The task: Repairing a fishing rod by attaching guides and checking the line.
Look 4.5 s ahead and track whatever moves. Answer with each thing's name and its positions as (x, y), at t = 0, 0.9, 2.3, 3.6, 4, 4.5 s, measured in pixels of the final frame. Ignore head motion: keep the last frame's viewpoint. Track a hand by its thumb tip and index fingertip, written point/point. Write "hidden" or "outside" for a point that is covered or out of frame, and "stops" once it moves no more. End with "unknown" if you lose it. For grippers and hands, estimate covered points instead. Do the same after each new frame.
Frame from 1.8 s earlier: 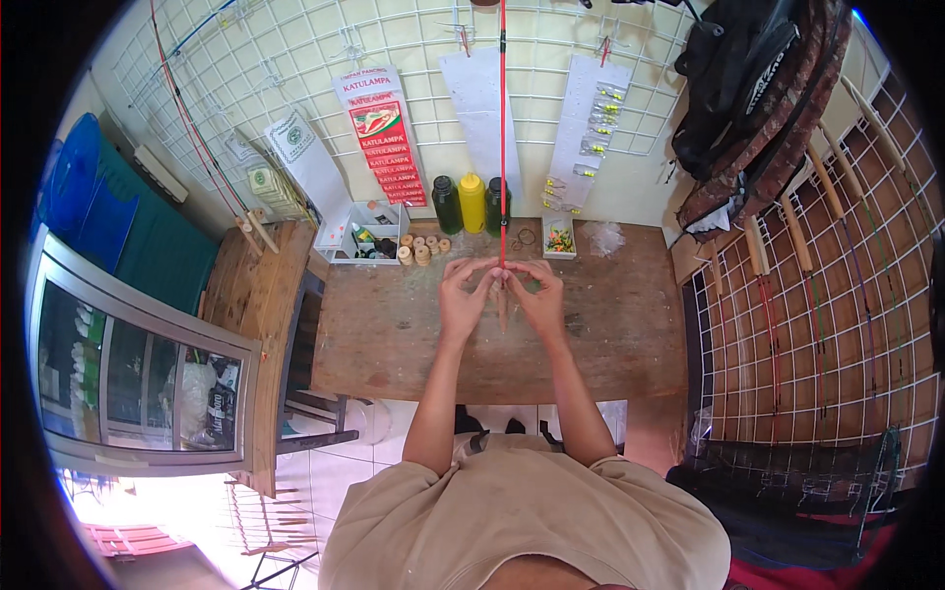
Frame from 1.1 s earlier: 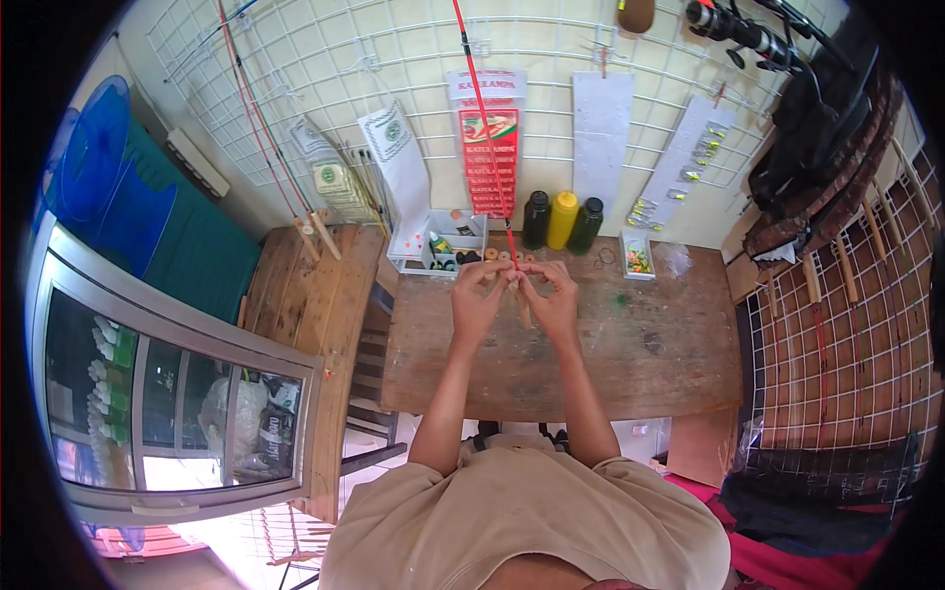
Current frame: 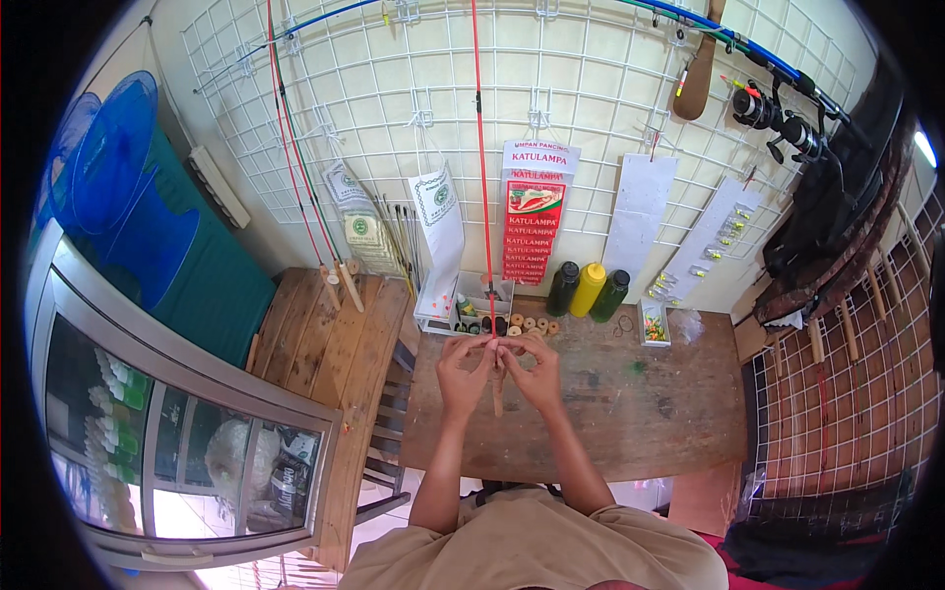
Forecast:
red fishing rod with wooden handle: (486, 214) (318, 135) (244, 142) (259, 137) (291, 136) (287, 161)
left hand: (494, 345)/(489, 336) (387, 299)/(380, 289) (303, 241)/(300, 236) (309, 234)/(306, 230) (327, 246)/(324, 242) (322, 247)/(318, 242)
right hand: (502, 351)/(501, 338) (392, 289)/(391, 278) (313, 244)/(306, 232) (331, 250)/(322, 228) (339, 254)/(331, 233) (352, 255)/(345, 237)

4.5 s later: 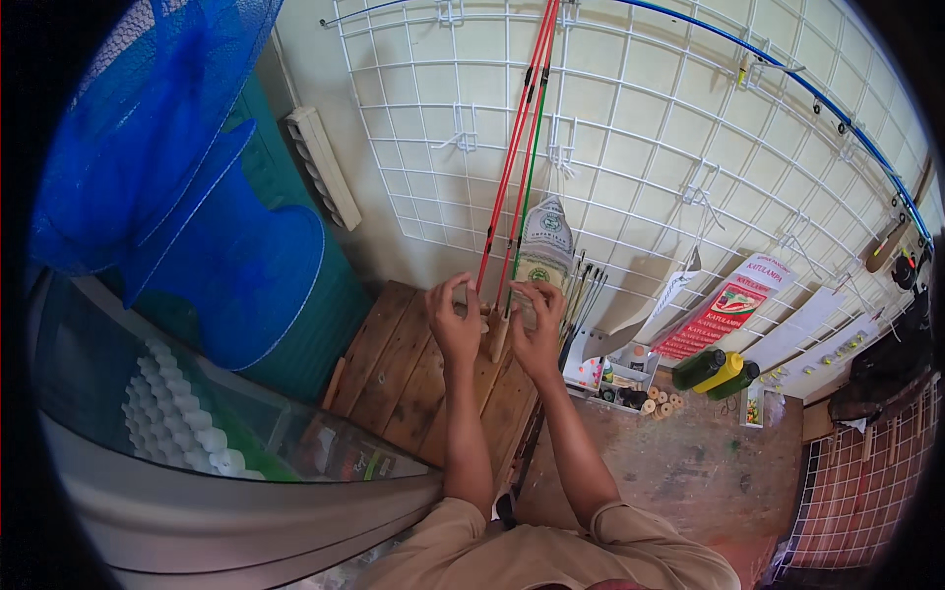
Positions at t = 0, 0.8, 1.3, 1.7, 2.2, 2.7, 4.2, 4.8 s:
red fishing rod with wooden handle: hidden hidden hidden hidden hidden (559, 342) (570, 368) (593, 361)
left hand: (471, 286)/(466, 279) (547, 332)/(550, 323) (553, 327)/(561, 313) (553, 324)/(559, 312) (552, 327)/(559, 308) (554, 331)/(562, 316) (576, 366)/(572, 358) (562, 399)/(563, 382)
right hand: (518, 309)/(516, 286) (580, 336)/(583, 316) (576, 330)/(575, 311) (564, 322)/(568, 315) (567, 321)/(572, 310) (564, 327)/(568, 321) (573, 383)/(572, 366) (581, 373)/(579, 362)

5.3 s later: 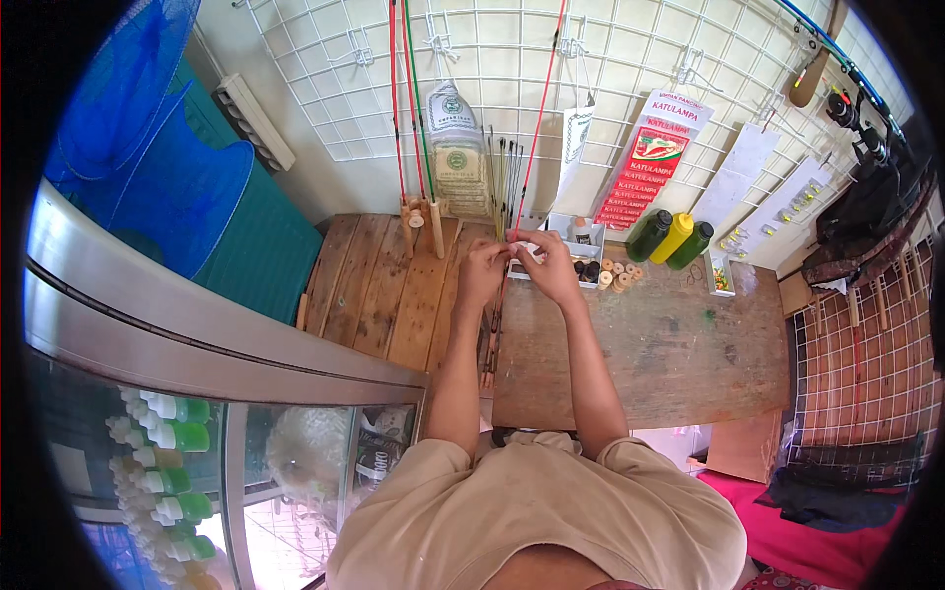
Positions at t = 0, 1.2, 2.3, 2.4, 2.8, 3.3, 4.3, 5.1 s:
red fishing rod with wooden handle: (520, 214) (557, 175) (585, 151) (577, 134) (581, 135) (560, 213) (620, 266) (589, 210)
left hand: (510, 256)/(510, 248) (526, 258)/(521, 248) (591, 225)/(586, 215) (596, 224)/(589, 215) (639, 253)/(635, 243) (660, 280)/(657, 271) (694, 298)/(694, 290) (673, 282)/(671, 273)
right hand: (513, 247)/(509, 234) (535, 234)/(534, 225) (572, 271)/(567, 262) (582, 270)/(576, 262) (630, 284)/(626, 275) (670, 297)/(666, 287) (707, 306)/(708, 297) (680, 298)/(680, 290)

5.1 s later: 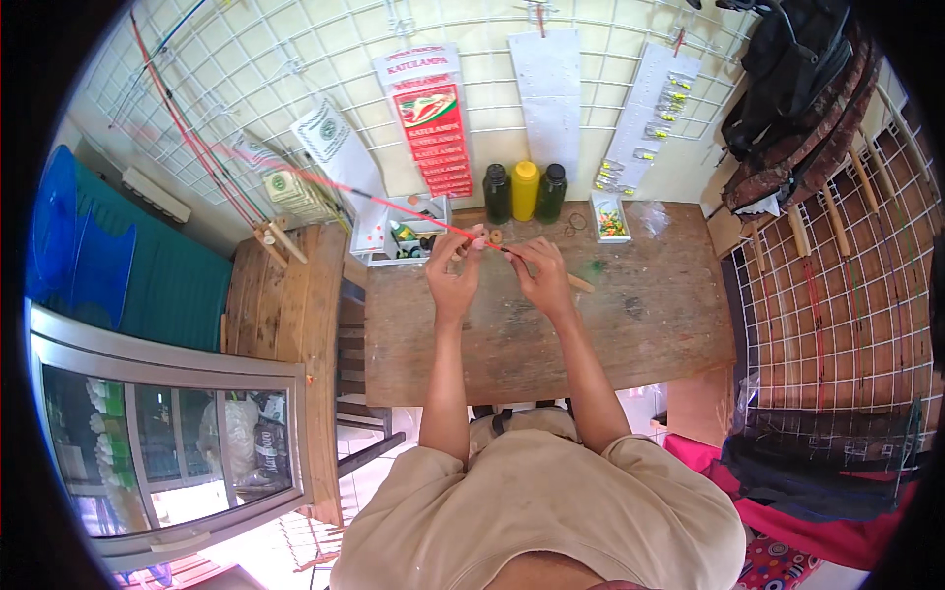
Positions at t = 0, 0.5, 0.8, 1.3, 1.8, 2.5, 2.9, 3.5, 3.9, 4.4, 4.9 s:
red fishing rod with wooden handle: (363, 195) (410, 142) (459, 115) (463, 199) (455, 239) (452, 271) (453, 273) (446, 280) (435, 283) (424, 285) (421, 292)
left hand: (478, 242)/(475, 232) (511, 227)/(507, 209) (542, 213)/(541, 195) (567, 237)/(565, 230) (555, 253)/(554, 245) (541, 272)/(539, 276) (539, 284)/(536, 276) (529, 284)/(528, 278) (510, 291)/(511, 285) (500, 294)/(498, 288) (498, 289)/(496, 283)
right hand: (512, 257)/(508, 248) (534, 248)/(530, 234) (561, 239)/(558, 226) (592, 252)/(592, 242) (593, 267)/(587, 250) (579, 274)/(577, 267) (572, 277)/(569, 271) (566, 284)/(564, 277) (568, 291)/(565, 285) (561, 290)/(556, 284) (543, 294)/(538, 280)

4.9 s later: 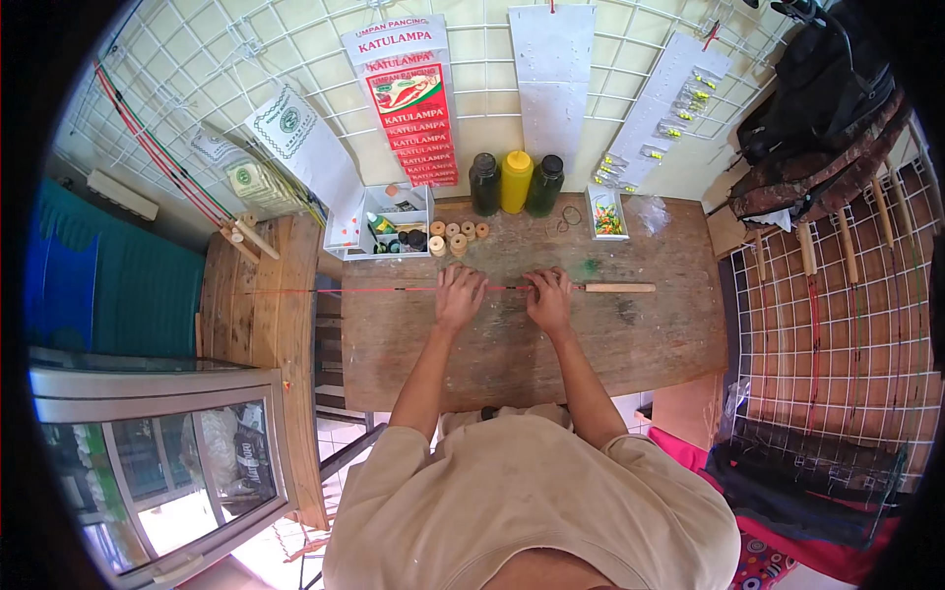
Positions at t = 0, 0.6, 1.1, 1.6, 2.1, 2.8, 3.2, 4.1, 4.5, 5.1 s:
small wooden spool: (481, 230) (481, 230) (481, 230) (479, 230) (472, 229) (482, 233) (486, 231) (501, 229) (502, 227) (503, 221)
left hand: (484, 285)/(482, 278) (461, 257)/(453, 238) (467, 255)/(454, 234) (468, 252)/(455, 231) (465, 254)/(455, 232) (483, 246)/(474, 226) (487, 242)/(485, 224) (495, 237)/(496, 221) (495, 233)/(494, 218) (505, 228)/(499, 219)
right hand: (533, 290)/(528, 276) (504, 258)/(499, 240) (490, 254)/(489, 224) (486, 247)/(478, 220) (484, 239)/(476, 223) (493, 238)/(487, 226) (501, 233)/(503, 229) (515, 237)/(515, 231) (513, 242)/(516, 233) (517, 234)/(518, 227)

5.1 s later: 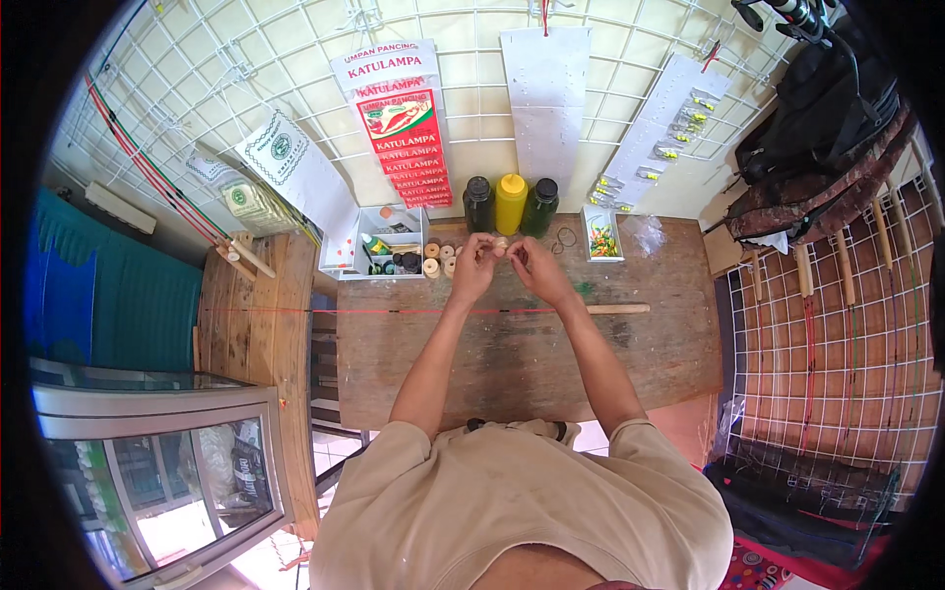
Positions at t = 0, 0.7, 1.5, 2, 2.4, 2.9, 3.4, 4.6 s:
small wooden spool: (499, 246) (503, 245) (499, 249) (488, 244) (498, 247) (497, 251) (493, 253) (502, 265)
thin rubber band: hidden hidden (503, 250) (499, 251) (504, 250) (510, 250) (513, 252) (560, 260)
left hand: (502, 251)/(495, 242) (496, 247)/(495, 238) (494, 252)/(494, 239) (482, 247)/(482, 236) (494, 252)/(494, 237) (491, 254)/(496, 240) (491, 255)/(491, 242) (503, 272)/(502, 257)
right hand: (513, 258)/(514, 250) (521, 255)/(523, 246) (509, 259)/(510, 254) (511, 257)/(513, 256) (509, 250)/(513, 249) (517, 256)/(514, 245) (531, 256)/(527, 247) (563, 265)/(559, 259)

